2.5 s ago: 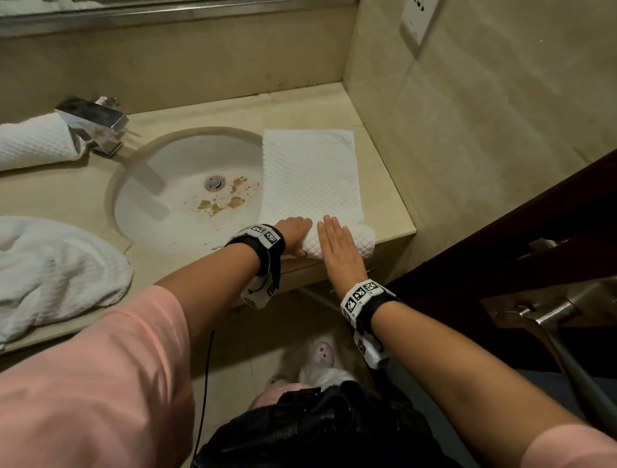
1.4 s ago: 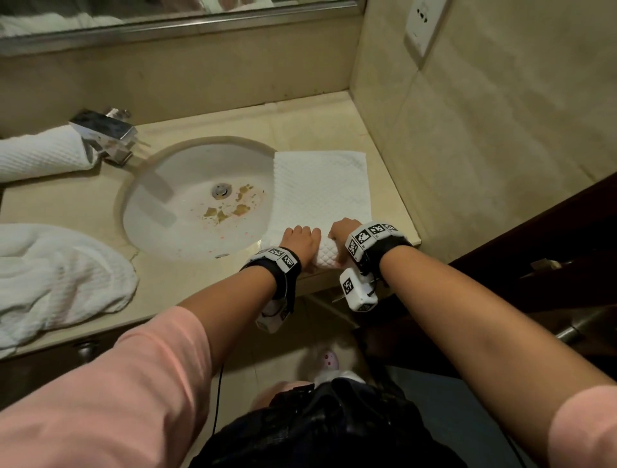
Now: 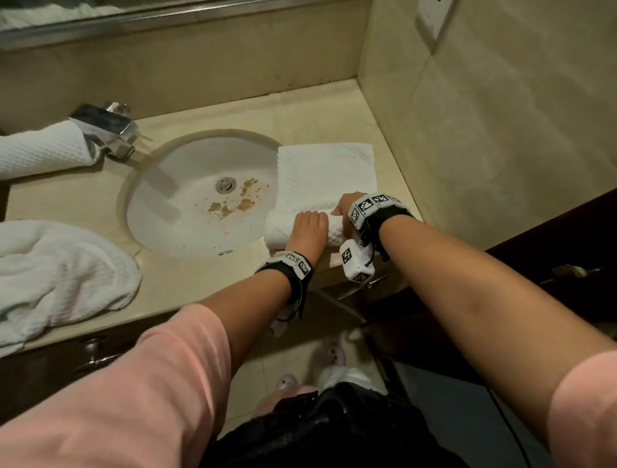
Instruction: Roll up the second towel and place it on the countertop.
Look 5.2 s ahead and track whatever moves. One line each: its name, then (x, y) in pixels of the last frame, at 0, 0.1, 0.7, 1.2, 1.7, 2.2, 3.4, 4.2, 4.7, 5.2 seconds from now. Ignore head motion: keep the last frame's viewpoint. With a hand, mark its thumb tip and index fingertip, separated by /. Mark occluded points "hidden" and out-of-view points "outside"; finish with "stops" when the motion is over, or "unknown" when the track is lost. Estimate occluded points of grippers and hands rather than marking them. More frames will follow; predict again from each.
white textured towel: (323, 196) (323, 194) (327, 188) (326, 183) (317, 175) (323, 170) (333, 197) (338, 194) (337, 189) (345, 185)
left hand: (316, 233)/(323, 220) (318, 227)/(322, 218) (325, 225)/(319, 205) (326, 214)/(315, 208) (330, 218)/(322, 181) (331, 205)/(319, 182) (322, 217)/(331, 197) (342, 210)/(340, 181) (335, 204)/(338, 179) (339, 209)/(348, 170)
right hand: (339, 233)/(338, 221) (342, 234)/(337, 224) (342, 219)/(336, 197) (346, 214)/(329, 185) (344, 206)/(340, 197) (325, 201)/(327, 185) (342, 233)/(346, 202) (348, 202)/(348, 193) (340, 221)/(349, 193) (352, 205)/(357, 177)

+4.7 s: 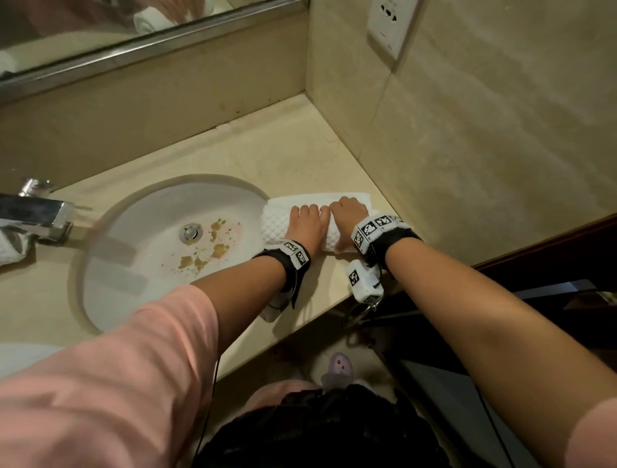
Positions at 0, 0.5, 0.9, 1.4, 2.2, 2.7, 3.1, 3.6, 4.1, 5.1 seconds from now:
white textured towel: (321, 221) (328, 213) (315, 205) (325, 198) (321, 200) (318, 198) (320, 197) (322, 198) (159, 242) outside
left hand: (322, 238)/(319, 210) (329, 242)/(326, 198) (314, 229)/(318, 196) (317, 226)/(321, 188) (301, 189)/(257, 190) (305, 190)/(291, 201) (304, 191)/(304, 202) (301, 195)/(298, 201) (131, 225)/(122, 239) outside
right hand: (332, 255)/(333, 222) (340, 234)/(338, 203) (348, 225)/(342, 206) (338, 194)/(344, 180) (342, 186)/(377, 185) (337, 187)/(355, 213) (337, 188)/(354, 209) (339, 190)/(351, 206) (203, 224)/(207, 234) outside/(20, 311)

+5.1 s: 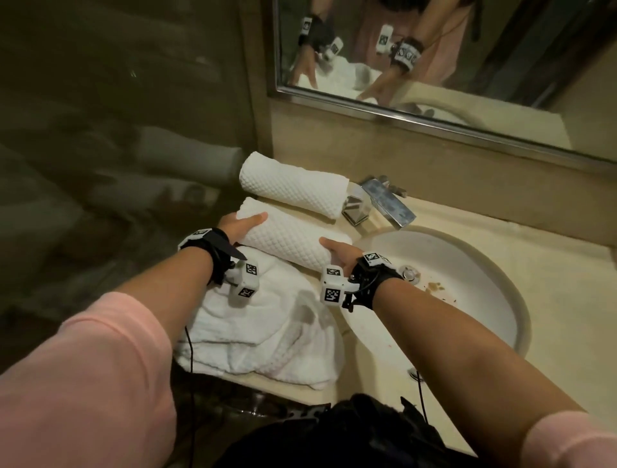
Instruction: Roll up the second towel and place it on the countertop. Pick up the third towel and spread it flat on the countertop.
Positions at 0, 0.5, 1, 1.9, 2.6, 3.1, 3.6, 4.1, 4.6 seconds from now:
white textured towel: (292, 236) (281, 235) (278, 235) (268, 248) stops
white towel with embossed flower: (265, 326) (265, 326) (265, 326) (252, 340) outside outside hidden hidden hidden
left hand: (270, 212)/(252, 219) (254, 211)/(227, 226) (252, 213)/(240, 227) (229, 292)/(218, 281) (283, 449)/(289, 415) outside unknown
right hand: (320, 244)/(325, 259) (309, 239)/(323, 255) (304, 235)/(321, 263) (266, 319)/(289, 318) (367, 435)/(355, 429) outside unknown

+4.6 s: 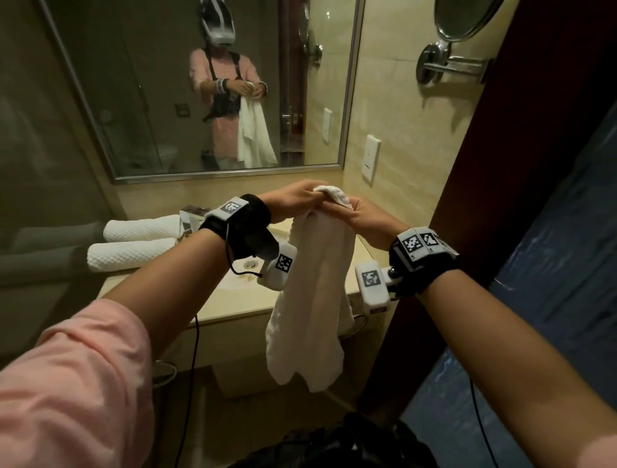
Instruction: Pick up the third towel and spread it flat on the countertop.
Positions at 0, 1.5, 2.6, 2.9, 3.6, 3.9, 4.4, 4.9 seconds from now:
white towel with embossed flower: (312, 291) (309, 305) (335, 293) (336, 293) (335, 296) (320, 300) (286, 303) (298, 328)
left hand: (327, 199)/(338, 204) (327, 216)/(331, 214) (300, 238)/(298, 244) (317, 286)/(326, 248) (301, 238)/(302, 247) (279, 210)/(283, 213) (280, 207)/(275, 215) (228, 285)/(233, 275)
right hand: (320, 204)/(315, 211) (325, 236)/(323, 211) (369, 187)/(359, 196) (365, 185)/(348, 195) (390, 173)/(360, 180) (410, 218)/(392, 220) (346, 262)/(345, 244) (391, 195)/(380, 207)

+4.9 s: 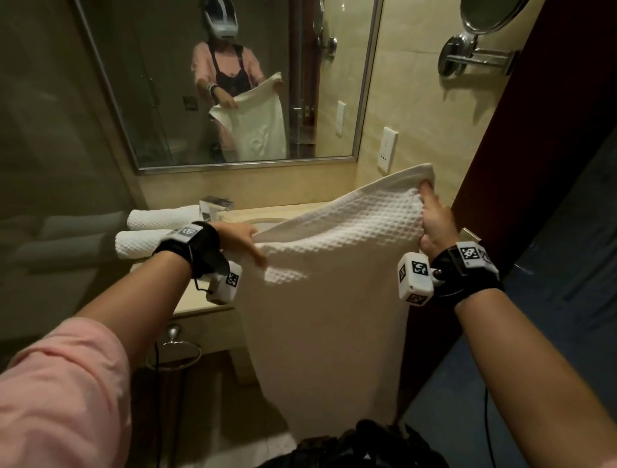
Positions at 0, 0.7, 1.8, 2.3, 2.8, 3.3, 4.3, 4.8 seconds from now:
white towel with embossed flower: (330, 307) (330, 288) (306, 263) (308, 229) (305, 221) (306, 238) (305, 242) (305, 236)
left hand: (264, 266)/(267, 257) (245, 218)/(242, 230) (221, 162)/(214, 166) (233, 154)/(227, 159) (245, 165)/(242, 170) (253, 191)/(248, 201) (251, 203)/(251, 209) (248, 204)/(248, 208)
right hand: (420, 182)/(408, 193) (452, 193)/(439, 201) (414, 167)/(411, 195) (380, 149)/(375, 168) (361, 148)/(361, 161) (352, 175)/(355, 188) (345, 193)/(349, 199) (344, 186)/(345, 192)

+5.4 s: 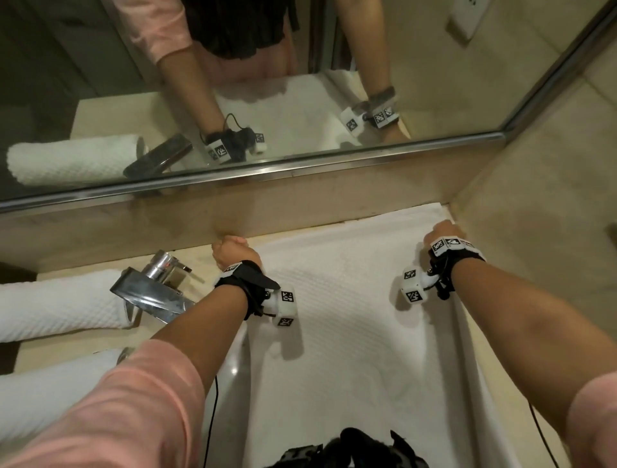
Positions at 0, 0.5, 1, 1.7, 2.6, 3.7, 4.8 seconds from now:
white towel with embossed flower: (359, 338) (356, 365) (366, 392) (379, 388) (376, 389) (376, 375) (391, 421)
left hand: (239, 247)/(243, 237) (285, 268)/(288, 262) (412, 358)/(405, 326) (436, 388)/(409, 347) (421, 386)/(415, 335) (459, 323)/(449, 281) (334, 441)/(326, 426)
right hand: (436, 235)/(438, 234) (477, 306)/(467, 294) (470, 445)/(493, 426) (504, 450)/outside outside (476, 392)/(483, 351) outside

